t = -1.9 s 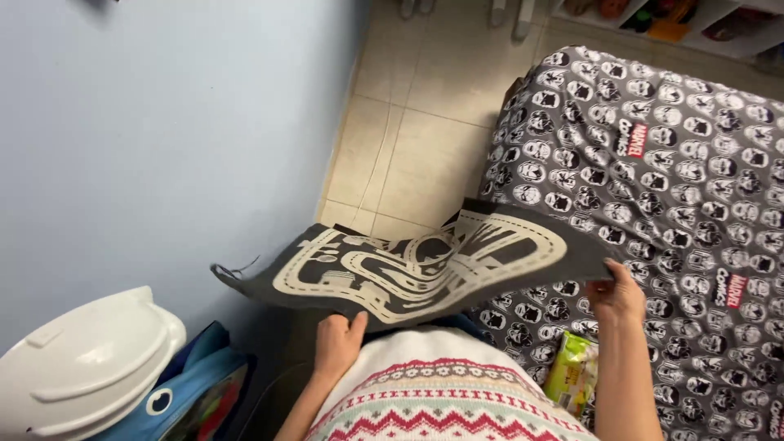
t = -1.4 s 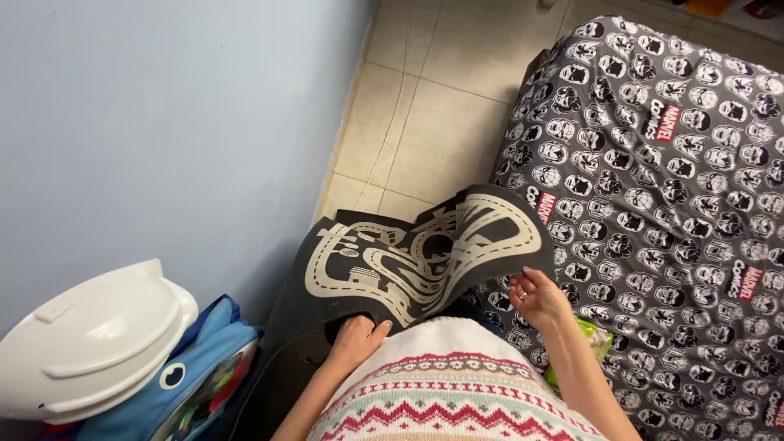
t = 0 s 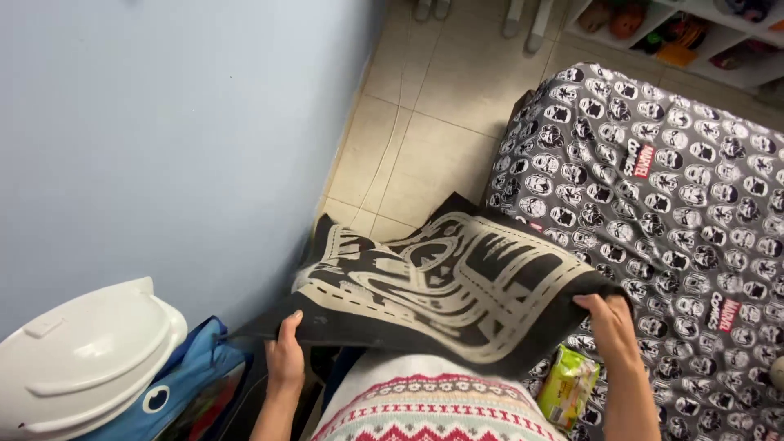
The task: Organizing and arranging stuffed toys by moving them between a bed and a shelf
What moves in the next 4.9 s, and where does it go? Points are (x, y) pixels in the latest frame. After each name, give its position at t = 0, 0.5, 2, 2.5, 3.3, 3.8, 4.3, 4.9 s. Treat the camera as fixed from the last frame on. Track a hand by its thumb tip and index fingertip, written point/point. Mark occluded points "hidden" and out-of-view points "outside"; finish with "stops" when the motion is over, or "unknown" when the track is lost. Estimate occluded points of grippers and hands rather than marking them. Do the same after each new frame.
black road-print play mat with beige backing: (435, 284) (426, 267) (443, 265) (441, 261) (433, 251) (434, 256) (439, 270) (452, 280)
left hand: (296, 306)/(296, 304) (298, 294)/(291, 312) (296, 292)/(273, 319) (302, 296)/(280, 318) (287, 309)/(276, 332) (290, 314)/(279, 337) (282, 345)/(272, 371) (321, 323)/(314, 307)
right hand: (579, 292)/(575, 296) (577, 263)/(589, 283) (594, 259)/(604, 281) (578, 253)/(593, 278) (573, 258)/(580, 276) (573, 270)/(594, 293) (577, 307)/(606, 322) (582, 337)/(615, 360)

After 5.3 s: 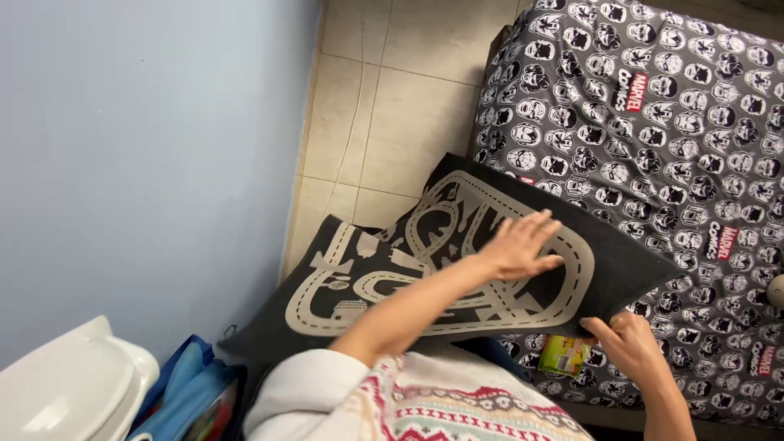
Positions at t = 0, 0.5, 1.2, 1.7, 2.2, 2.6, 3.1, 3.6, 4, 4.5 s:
black road-print play mat with beige backing: (447, 257) (460, 248) (460, 262) (463, 262) (460, 272) (438, 264) (442, 254) (448, 259) (433, 272) (435, 307)
left hand: (560, 259)/(556, 221) (481, 304)/(459, 296) (364, 295)/(352, 305) (346, 325)/(333, 345) (304, 283)/(296, 261) (265, 300)/(260, 282) (262, 329)/(250, 308) (235, 314)/(217, 299) (216, 307)/(187, 284) (310, 216)/(335, 192)
right hand: (584, 319)/(622, 340) (565, 326)/(604, 349) (576, 307)/(608, 330) (575, 304)/(600, 321) (622, 265)/(630, 280) (585, 255)/(626, 277) (620, 272)/(644, 303) (619, 256)/(616, 270) (587, 259)/(578, 253) (518, 246)/(520, 246)

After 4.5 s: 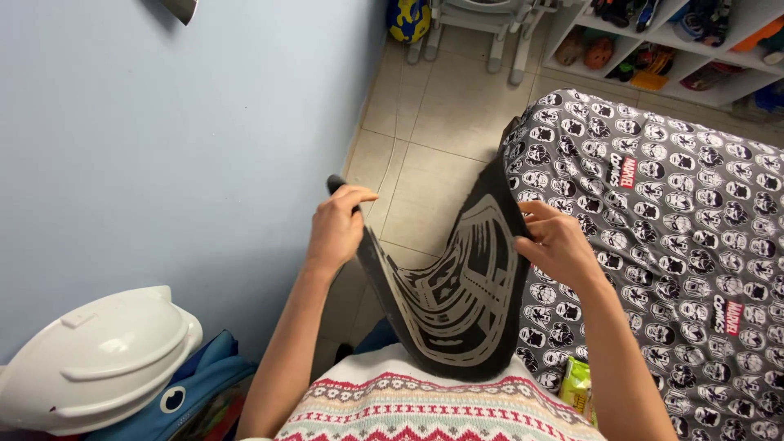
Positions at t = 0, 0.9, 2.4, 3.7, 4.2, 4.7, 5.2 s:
black road-print play mat with beige backing: (447, 294) (447, 281) (455, 189) (438, 260) (452, 289) (505, 397) outside
left hand: (356, 215)/(378, 198) (424, 199)/(445, 149) (395, 136)/(396, 114) (377, 207)/(383, 203) (399, 199)/(405, 205) (464, 325)/(469, 330) outside
right hand: (515, 246)/(517, 249) (437, 236)/(450, 242) (536, 223)/(538, 216) (535, 274)/(523, 271) (546, 322)/(555, 321) (610, 439)/(639, 424) outside

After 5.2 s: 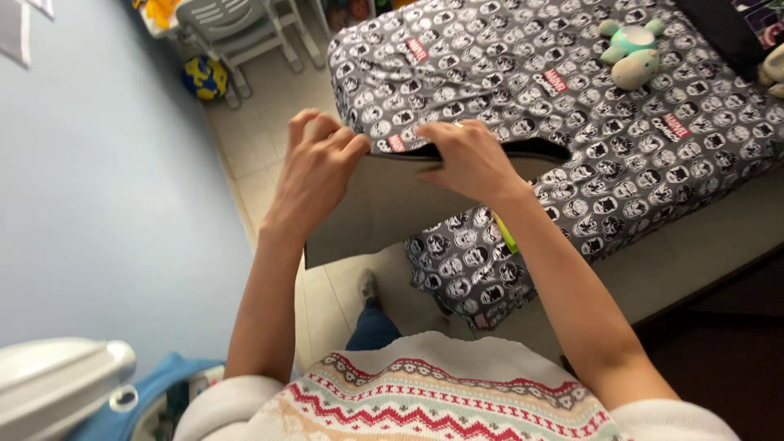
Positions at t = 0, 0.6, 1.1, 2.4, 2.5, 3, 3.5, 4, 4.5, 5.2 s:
black road-print play mat with beige backing: (398, 196) (407, 201) (465, 200) (492, 227) (488, 229) (469, 207) (508, 117) (519, 99) (566, 104) (529, 103)
left hand: (355, 148)/(362, 151) (305, 196)/(300, 206) (363, 266)/(367, 280) (358, 264)/(340, 273) (351, 250)/(314, 261) (353, 179)/(335, 170) (416, 48)/(381, 25) (443, 12)/(433, 4) (583, 25)/(573, 1) (528, 151)/(502, 158)
right hand: (423, 178)/(420, 139) (429, 174)/(428, 166) (463, 208)/(450, 198) (604, 215)/(574, 207) (620, 219)/(598, 206) (714, 230)/(716, 225) (732, 191)/(727, 195) (714, 149)/(684, 143) (650, 195)/(641, 187) (640, 168)/(643, 172)

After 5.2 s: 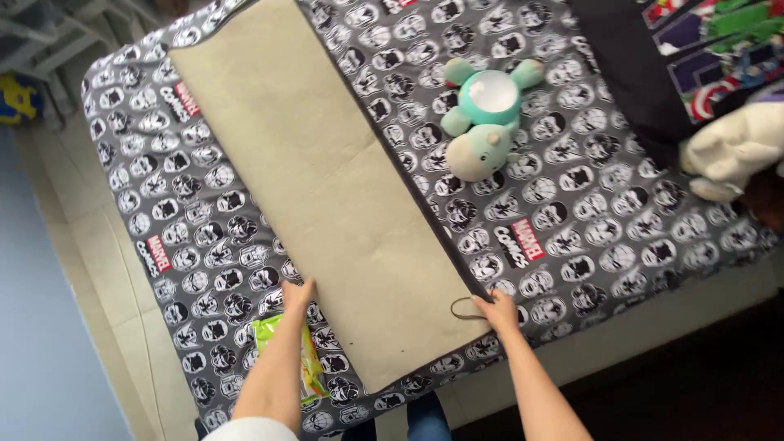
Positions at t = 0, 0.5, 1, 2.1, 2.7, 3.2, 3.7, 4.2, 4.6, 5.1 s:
black road-print play mat with beige backing: (331, 196) (330, 197) (382, 197) (417, 211) stops
green pack of wipes: (294, 359) (294, 359) (294, 359) (294, 359) (294, 359) (289, 352) (274, 345) (229, 253) (215, 268) (215, 268)
left hand: (313, 275)/(289, 275) (326, 268)/(317, 271) (384, 300)/(378, 305) (301, 415)/(316, 414) outside outside (275, 438)/(276, 439) (235, 416)/(254, 413) (228, 413)/(240, 412) (210, 349)/(180, 351)
right hand: (470, 296)/(481, 295) (431, 215)/(434, 222) (499, 239)/(501, 248) (404, 304)/(398, 279) (321, 315)/(311, 294) (313, 362)/(304, 347) (289, 344)/(291, 335) (252, 253)/(252, 245) (247, 291)/(242, 283) (244, 393)/(222, 380)

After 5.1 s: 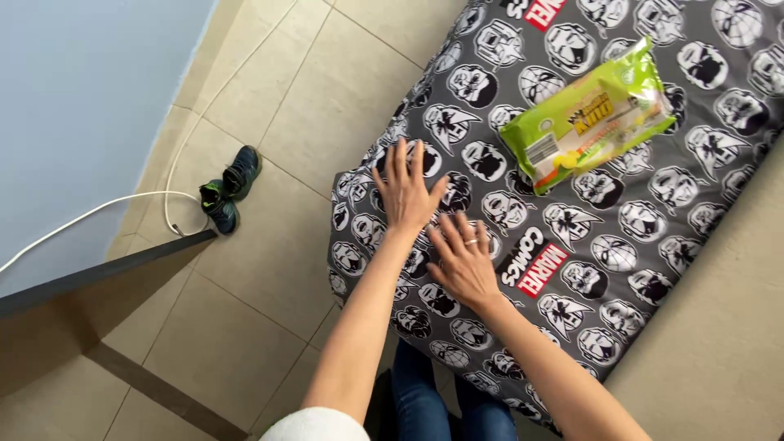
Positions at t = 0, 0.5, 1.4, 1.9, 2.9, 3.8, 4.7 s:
left hand: (445, 180)/(422, 143) (329, 213)/(328, 225) (303, 407)/(322, 375) outside/(77, 408) outside unknown
right hand: (426, 266)/(427, 230) (489, 309)/(484, 292) (581, 434)/outside (373, 433)/(352, 437) (192, 22)/outside outside unknown

